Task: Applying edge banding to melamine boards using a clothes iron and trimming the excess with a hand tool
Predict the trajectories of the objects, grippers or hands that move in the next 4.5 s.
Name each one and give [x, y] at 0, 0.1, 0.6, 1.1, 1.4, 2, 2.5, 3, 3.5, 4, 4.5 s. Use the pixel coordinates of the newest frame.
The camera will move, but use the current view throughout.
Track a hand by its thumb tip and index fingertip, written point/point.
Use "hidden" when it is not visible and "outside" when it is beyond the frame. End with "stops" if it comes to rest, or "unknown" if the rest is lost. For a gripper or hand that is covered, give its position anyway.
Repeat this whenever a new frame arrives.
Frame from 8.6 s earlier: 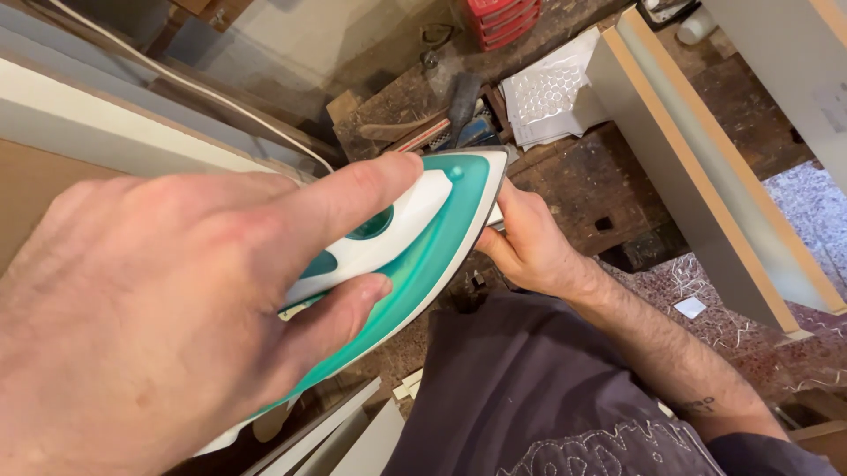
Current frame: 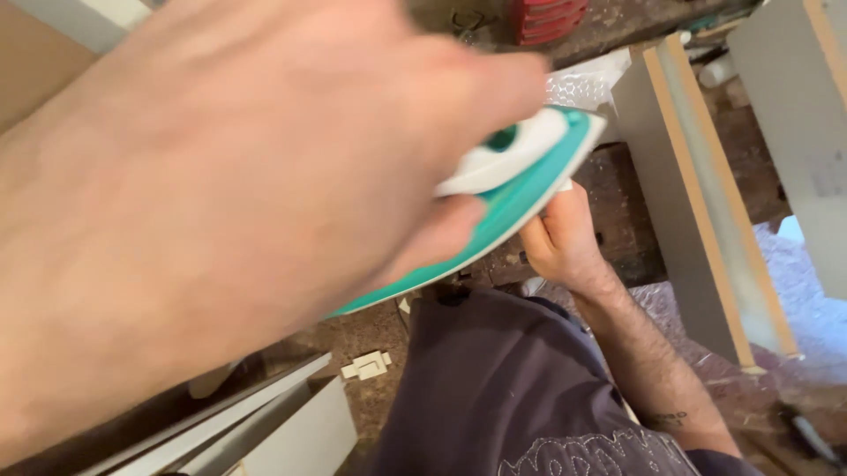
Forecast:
teal and white clothes iron: [496, 198] [535, 183] [208, 125] [275, 60] [306, 52] [331, 69] [347, 86] stops
white melamine board: [566, 186] [556, 188] [501, 198] [469, 211] [476, 217] [470, 215] [501, 217] [474, 186] [473, 190] [492, 197] hidden
wooden block with drilled holes: hidden hidden [393, 204] [393, 204] [393, 204] [393, 204] [393, 204] [257, 181] [299, 179] [366, 194] [537, 190]
left hand: [349, 120]/[341, 30] [356, 125]/[344, 35] [232, 39]/[162, 27] [270, 78]/[244, 50] [300, 76]/[285, 56] [331, 98]/[310, 77] [412, 217]/[360, 172] [227, 223]/[236, 126] [328, 262]/[288, 73] [400, 251]/[382, 73] [537, 257]/[589, 29]
right hand: [524, 201]/[537, 218] [512, 206]/[517, 202] [517, 205]/[519, 187] [492, 198]/[512, 184] [516, 189]/[524, 190] [510, 195]/[521, 191] [572, 205]/[571, 194] [496, 189]/[514, 150] [489, 202]/[509, 165] [482, 226]/[504, 179] [509, 195]/[537, 213]

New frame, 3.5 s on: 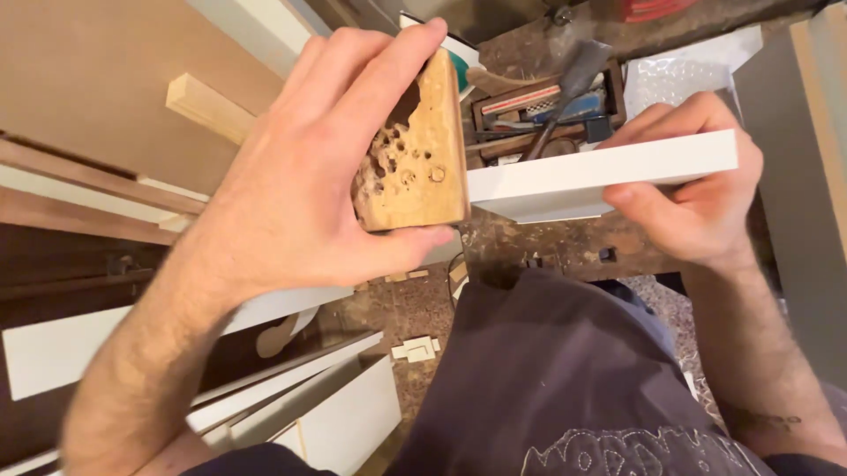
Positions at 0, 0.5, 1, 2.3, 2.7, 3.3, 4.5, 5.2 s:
white melamine board: [589, 176] [619, 184] hidden [630, 198] [618, 194] [602, 189] [580, 203] [754, 166]
wooden block with drilled holes: [413, 152] [474, 175] [665, 183] [507, 192] [702, 180] [388, 188] [409, 243] [473, 188]
left hand: [443, 238]/[434, 33] [518, 233]/[525, 36] [675, 254]/outside [549, 273]/[558, 57] [720, 250]/[766, 30] [438, 250]/[397, 67] [425, 298]/[410, 150] [479, 217]/[446, 165]
right hand: [608, 189]/[636, 149] [603, 214]/[636, 164] [626, 184]/[658, 207] [612, 223]/[642, 176] [649, 215]/[669, 189] [615, 198]/[649, 167] [601, 216]/[629, 177] [808, 125]/[814, 124]

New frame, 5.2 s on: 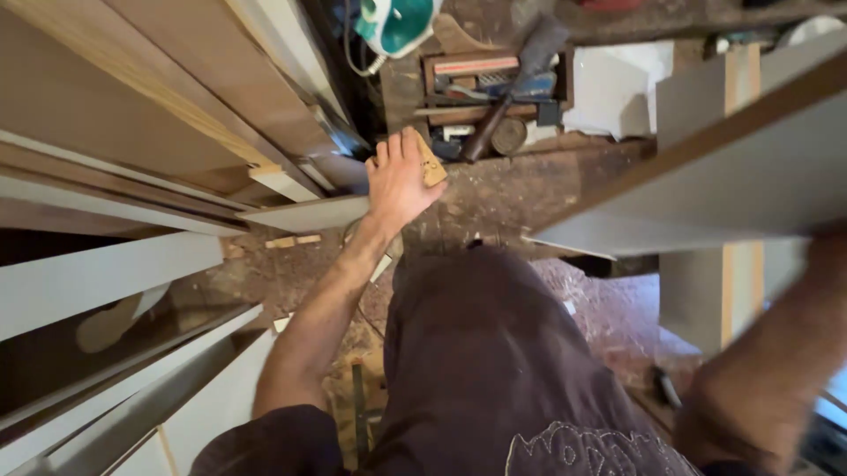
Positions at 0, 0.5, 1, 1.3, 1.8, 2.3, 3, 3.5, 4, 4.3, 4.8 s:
white melamine board: [721, 178] [678, 358] [685, 382] [672, 365] [655, 348] [650, 355] [648, 361] [644, 316] [582, 289] stops
wide chisel with dark wooden handle: [515, 87] [515, 87] [524, 80] [524, 146] [493, 292] [478, 294] [537, 256] [520, 253] [563, 305] [557, 298] [551, 301]
left hand: [442, 196]/[407, 131] [502, 152]/[475, 112] [518, 110]/[515, 93] [557, 126]/[546, 147] [496, 289]/[491, 273] [494, 290]/[489, 269] [556, 252]/[559, 236] [563, 248]/[555, 242] [600, 291]/[585, 281] [596, 285]/[584, 275] [588, 287]/[579, 288]
right hand: [779, 151]/[774, 150] [704, 284]/[700, 283] [676, 302]/[680, 319] [664, 291]/[671, 303] [653, 281]/[685, 307] [645, 286]/[666, 304] [614, 298]/[651, 302] [633, 309]/[677, 311] [587, 316]/[613, 319] [584, 316]/[612, 321] [578, 314]/[610, 325]

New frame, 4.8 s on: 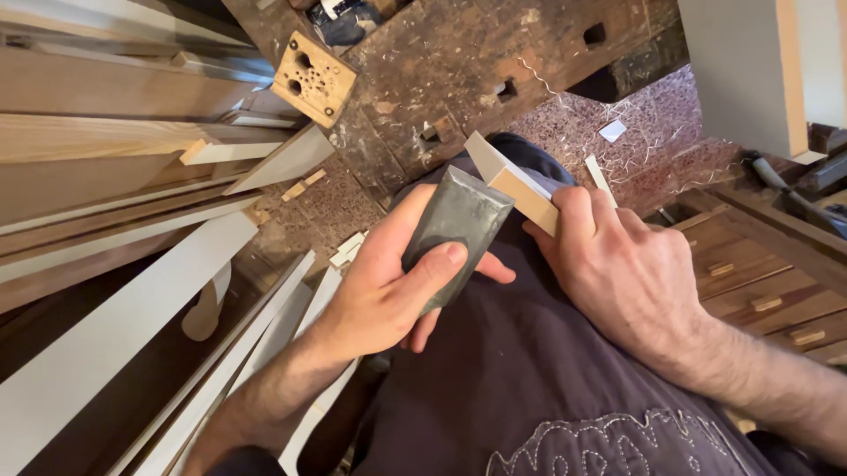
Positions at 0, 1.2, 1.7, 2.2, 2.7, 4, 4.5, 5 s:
white melamine board: [525, 188] [500, 249] [512, 244] [571, 219] [610, 221] [594, 227] [646, 186] [517, 176]
wide chisel with dark wooden handle: [437, 264] [405, 243] [401, 257] [374, 247] [393, 275] [388, 225] [280, 141] [369, 254]
left hand: [464, 241]/[479, 225] [478, 268]/[433, 218] [441, 286]/[414, 195] [411, 270]/[379, 162] [416, 259]/[422, 223] [414, 194]/[397, 217] [326, 16]/outside [393, 226]/[415, 197]
right hand: [533, 220]/[578, 223] [480, 289]/[534, 261] [510, 295]/[520, 205] [581, 175]/[616, 206] [642, 170]/[682, 194] [598, 212]/[661, 195] [681, 215]/[751, 187] [540, 224]/[582, 219]

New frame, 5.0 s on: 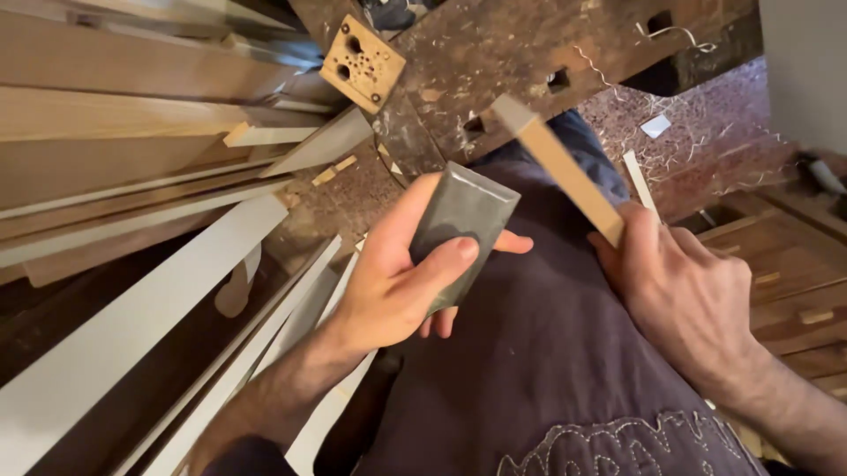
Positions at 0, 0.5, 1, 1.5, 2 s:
white melamine board: [576, 182] [567, 184] [559, 198] [605, 230] [595, 228]
wide chisel with dark wooden handle: [443, 258] [451, 215] [426, 223] [364, 241] [377, 225]
left hand: [472, 233]/[487, 204] [483, 186]/[498, 162] [468, 208]/[484, 197] [452, 227]/[386, 266] [482, 256]/[413, 285]
right hand: [597, 233]/[643, 230] [591, 230]/[625, 232] [583, 236]/[608, 223] [618, 241]/[595, 229] [607, 230]/[591, 238]

